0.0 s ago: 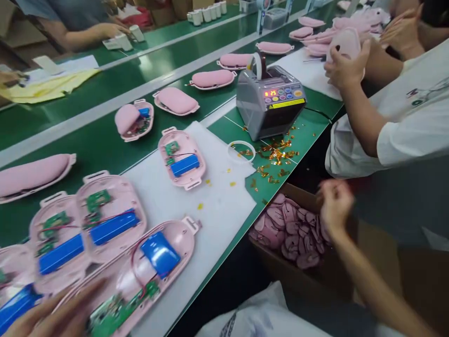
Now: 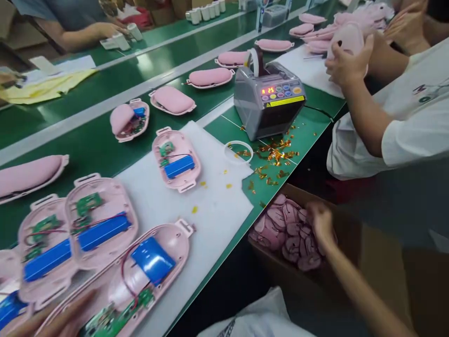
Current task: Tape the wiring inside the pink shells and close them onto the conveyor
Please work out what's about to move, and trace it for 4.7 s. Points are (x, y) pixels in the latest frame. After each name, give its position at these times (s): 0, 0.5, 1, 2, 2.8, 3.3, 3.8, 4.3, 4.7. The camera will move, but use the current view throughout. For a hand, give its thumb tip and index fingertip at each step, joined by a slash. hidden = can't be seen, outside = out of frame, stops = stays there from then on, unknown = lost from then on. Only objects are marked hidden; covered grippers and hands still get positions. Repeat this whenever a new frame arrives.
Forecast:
pink padded lid: hidden hidden (302, 249) (160, 227) (146, 233) (120, 264) (101, 268) (113, 259) (124, 261)
pink shell with battery and circuit board: hidden (152, 291) (131, 303) (130, 324) stops

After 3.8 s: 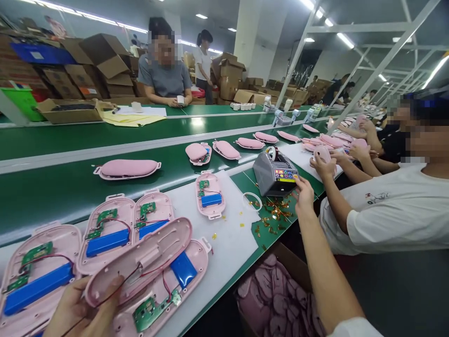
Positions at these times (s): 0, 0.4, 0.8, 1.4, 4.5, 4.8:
pink padded lid: (140, 261) (145, 259) (164, 258) (176, 252) (93, 189) (93, 189)
pink shell with battery and circuit board: (210, 195) (210, 195) (210, 195) (210, 195) (183, 292) (179, 297)
left hand: (130, 269)/(114, 273) (129, 268)/(116, 267) (128, 287)/(134, 269) (129, 300)/(134, 283) outside/(155, 306) outside
right hand: (298, 180)/(299, 181) (283, 191)/(283, 193) (132, 269)/(144, 274) (131, 276)/(144, 272) unknown

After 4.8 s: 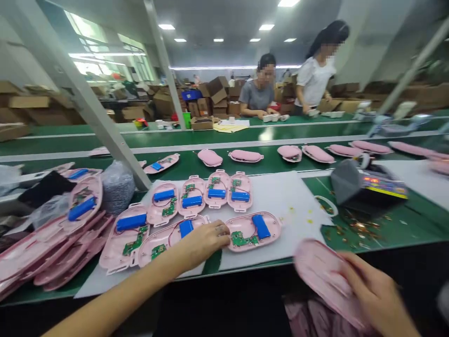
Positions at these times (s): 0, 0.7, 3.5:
pink padded lid: (331, 281) (254, 209) (241, 204)
left hand: (224, 242)/(231, 248) (218, 218)/(220, 221) (231, 205)/(227, 205)
right hand: (323, 251)/(316, 249) (254, 196)/(258, 198) (366, 191)/(366, 197)

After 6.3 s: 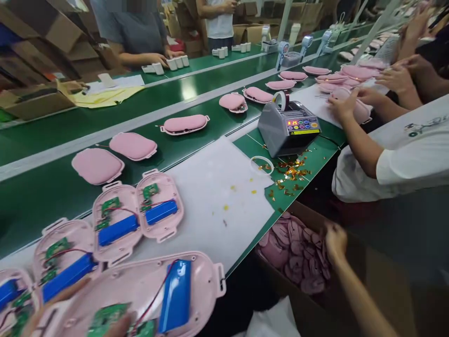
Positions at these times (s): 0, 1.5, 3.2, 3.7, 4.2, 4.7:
pink padded lid: hidden (322, 235) hidden hidden (156, 254) (182, 248)
pink shell with battery and circuit board: hidden (180, 297) (192, 275) stops
right hand: (329, 208)/(310, 211) (301, 225)/(294, 211) (274, 131)/(271, 128) (308, 125)/(307, 125) (290, 152)/(289, 158) (139, 274)/(152, 269)

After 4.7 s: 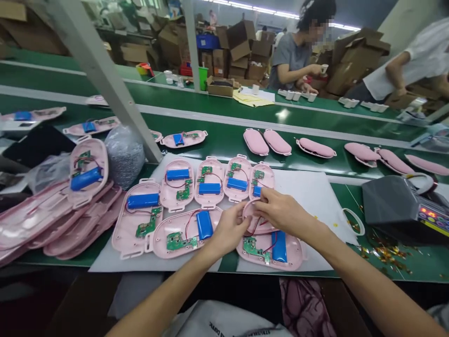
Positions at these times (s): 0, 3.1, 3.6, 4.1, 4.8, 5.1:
pink padded lid: (260, 215) (247, 141) stops
pink padded lid: hidden hidden (362, 332) (276, 226) (259, 214) (260, 210)
pink shell with battery and circuit board: (184, 139) hidden hidden (266, 243) stops

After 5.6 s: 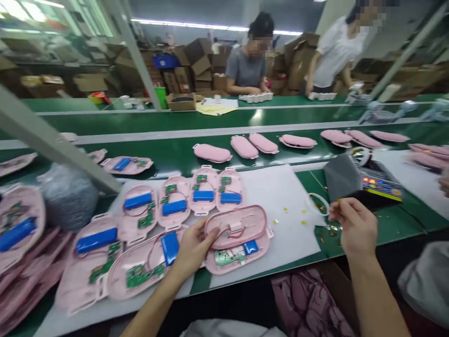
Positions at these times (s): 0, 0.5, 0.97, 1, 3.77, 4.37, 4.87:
pink padded lid: (236, 226) (242, 226) (241, 224) (241, 224) (193, 149) stops
pink shell with battery and circuit board: (127, 165) (127, 165) (127, 165) (127, 165) hidden hidden (243, 244)
right hand: (333, 200)/(331, 205) (221, 228)/(226, 230) (220, 228)/(225, 231) (220, 228)/(225, 230) (375, 276)/(364, 269) unknown

